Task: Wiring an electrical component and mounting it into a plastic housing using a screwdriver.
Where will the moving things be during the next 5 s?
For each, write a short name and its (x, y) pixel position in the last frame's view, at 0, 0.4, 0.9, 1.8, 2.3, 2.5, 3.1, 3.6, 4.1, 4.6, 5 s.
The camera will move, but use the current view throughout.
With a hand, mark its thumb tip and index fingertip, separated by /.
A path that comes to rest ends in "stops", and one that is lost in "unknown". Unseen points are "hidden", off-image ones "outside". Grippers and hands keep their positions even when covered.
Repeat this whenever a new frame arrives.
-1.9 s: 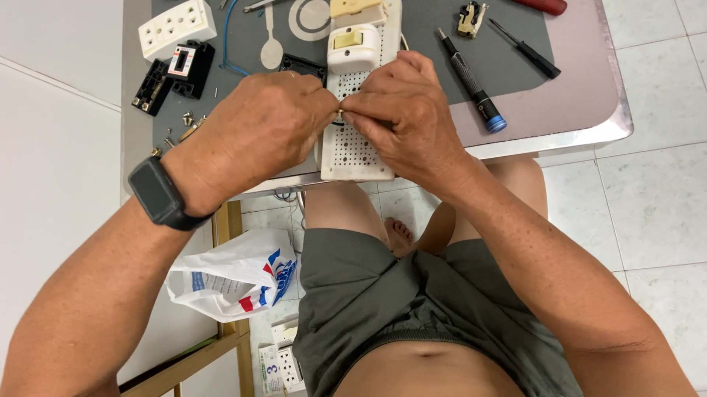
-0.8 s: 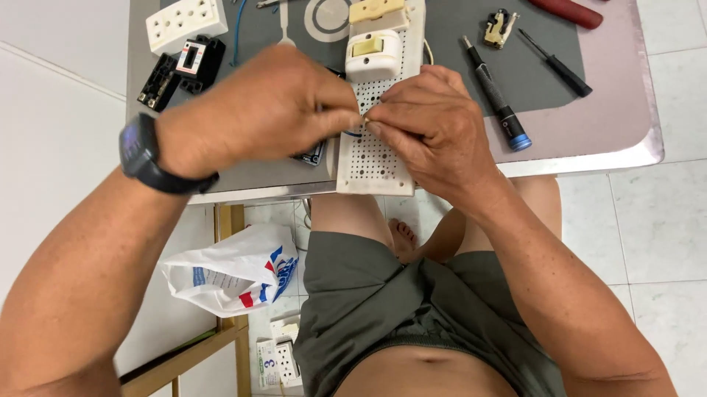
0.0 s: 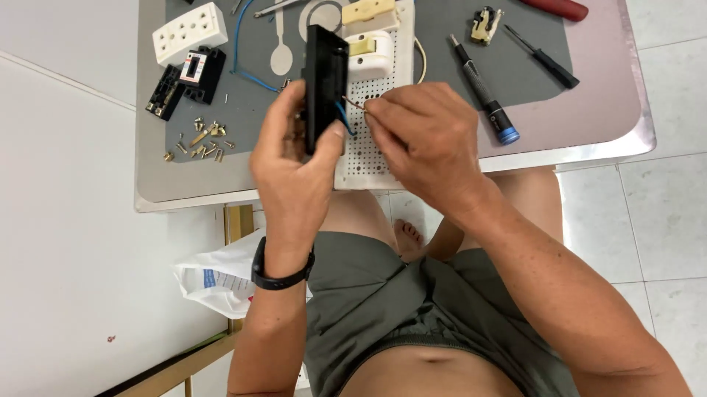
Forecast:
black socket base with brass contacts: (325, 88) (356, 91) (364, 93) (362, 102) (364, 105) (364, 106) (364, 100) (365, 100) (360, 103) (347, 107) (336, 116)
cream wire with stripped copper end: (356, 104) (363, 104) hidden hidden hidden hidden (357, 131) (357, 126) (345, 128) (336, 127) (335, 124)
left hand: (333, 125)/(304, 87) (338, 134)/(327, 81) (367, 141)/(316, 71) (388, 143)/(347, 79) (376, 152)/(346, 93) (372, 154)/(342, 93) (355, 143)/(352, 119) (339, 136)/(345, 132) (332, 138)/(339, 131) (326, 134)/(335, 130) (324, 130)/(332, 126)
right hand: (368, 107)/(369, 109) (378, 103)/(381, 112) (390, 101)/(393, 117) (404, 104)/(394, 89) (383, 83)/(388, 100) (376, 93)/(366, 92) (357, 132)/(355, 131) (364, 121)/(363, 117) (358, 114)/(359, 113) (347, 119)/(347, 117) (348, 111)/(347, 115)

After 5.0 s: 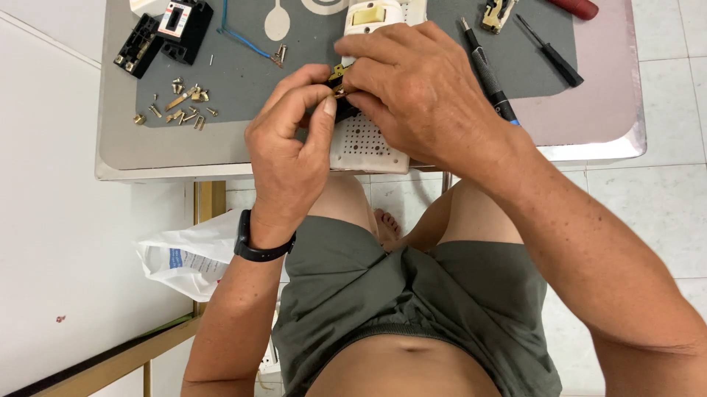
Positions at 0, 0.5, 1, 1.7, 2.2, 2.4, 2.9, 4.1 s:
black socket base with brass contacts: (341, 86) (339, 88) (332, 91) (342, 101) (342, 112) (341, 116) (334, 111) (332, 108)
left hand: (327, 100)/(336, 97) (328, 108)/(336, 115) (322, 100)/(332, 113) (327, 93)/(333, 97) (319, 95)/(322, 105) (321, 92)/(325, 104) (321, 82)/(312, 98) (328, 83)/(318, 93)
right hand: (353, 83)/(352, 86) (348, 81)/(346, 89) (345, 82)/(344, 93) (344, 87)/(346, 98) (337, 99)/(345, 105) (335, 110)/(343, 110) (343, 109)/(347, 105) (347, 109)/(348, 101)

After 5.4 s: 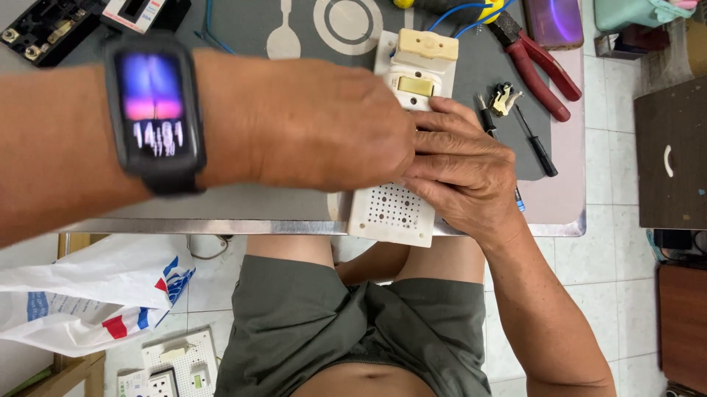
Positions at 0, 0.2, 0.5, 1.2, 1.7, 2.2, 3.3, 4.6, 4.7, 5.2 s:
black socket base with brass contacts: hidden hidden (375, 171) (408, 154) (429, 156) (385, 146) (389, 143) (380, 156) (385, 155) (412, 147)
black precision screwdriver with blue cap: (490, 128) (490, 128) (490, 128) (490, 128) (490, 128) (490, 128) (490, 128) (490, 128) (521, 144) (354, 95)
left hand: (371, 152)/(344, 165) (363, 141)/(339, 165) (378, 136)/(354, 136) (381, 166)/(377, 164) (381, 162)/(383, 158) (383, 173)/(377, 150) (379, 173)/(366, 175) (545, 194)/(534, 209) (562, 188)/(546, 207) (427, 71)/outside
right hand: (395, 175)/(390, 166) (399, 180)/(394, 164) (396, 175)/(393, 166) (395, 168)/(414, 131) (399, 162)/(425, 128) (393, 157)/(392, 151) (391, 162)/(389, 151) (377, 173)/(378, 165) (362, 173)/(364, 168) (405, 160)/(407, 160)

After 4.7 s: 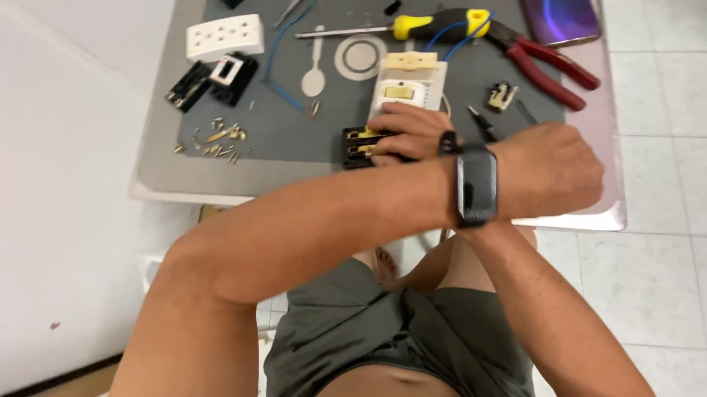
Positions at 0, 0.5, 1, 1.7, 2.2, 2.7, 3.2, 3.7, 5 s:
black socket base with brass contacts: (365, 146) (379, 136) (376, 137) (372, 135) (392, 139) (379, 135) (384, 140) (378, 135) (377, 138)
black precision screwdriver with blue cap: (486, 128) (316, 98) (323, 91) (333, 78) (345, 80) (351, 69) (345, 88) (349, 74) (357, 77)
left hand: (571, 176)/(554, 197) (298, 62)/(281, 24) (304, 68)/(287, 35) (337, 67)/(322, 35) (366, 75)/(347, 51) (355, 71)/(350, 50) (370, 81)/(358, 58) (358, 74)/(353, 52) (362, 73)/(359, 58)
right hand: (345, 159)/(349, 157) (375, 146)/(375, 146) stops

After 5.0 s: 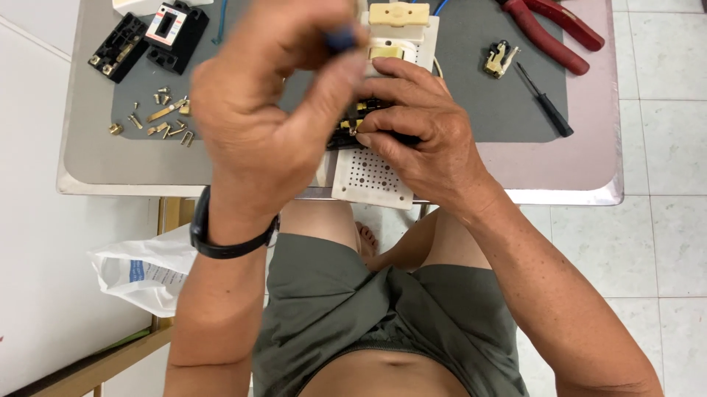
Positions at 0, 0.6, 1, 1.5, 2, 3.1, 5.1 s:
black precision screwdriver with blue cap: (345, 46) (299, 66) (314, 67) (322, 54) (321, 59) (326, 62) hidden
left hand: (352, 41)/(348, 19) (328, 36)/outside (352, 44)/outside (374, 47)/(344, 9) (372, 37)/(353, 23) (368, 28)/(360, 45) unknown
right hand: (356, 129)/(361, 131) (361, 125)/(360, 129) (360, 125)/(359, 129) (360, 126)/(360, 130) (357, 127)/(359, 128) (361, 125)/(360, 130) (389, 134)/(395, 135)

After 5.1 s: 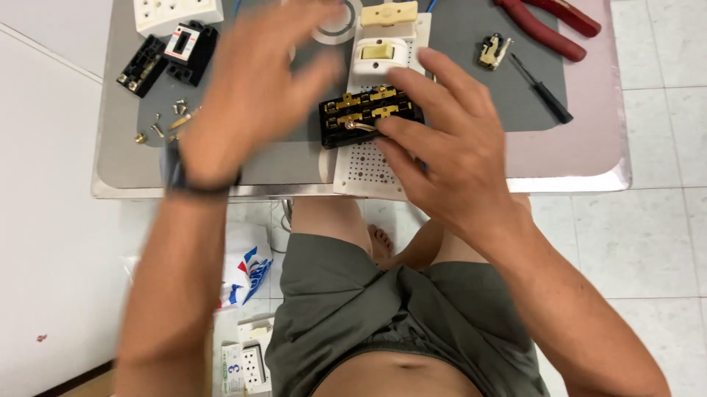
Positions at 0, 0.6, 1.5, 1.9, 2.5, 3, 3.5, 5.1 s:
black socket base with brass contacts: (368, 116) (353, 114) (368, 114) (352, 114) (329, 111) (332, 113) (381, 113) (417, 116)
white perforated panel with switch: (382, 94) (382, 94) (398, 106) (399, 101) (376, 79) (380, 78) (433, 81) (454, 122)
cream wire with stripped copper end: (362, 127) (346, 125) (374, 130) (374, 130) (374, 130) (335, 113) (380, 110) hidden
right hand: (379, 127)/(384, 128) (362, 118)/(366, 125) (405, 191)/(422, 169) (387, 199)/(399, 178) (364, 186)/(368, 164) (381, 137)/(395, 147) (428, 146)/(442, 156) outside

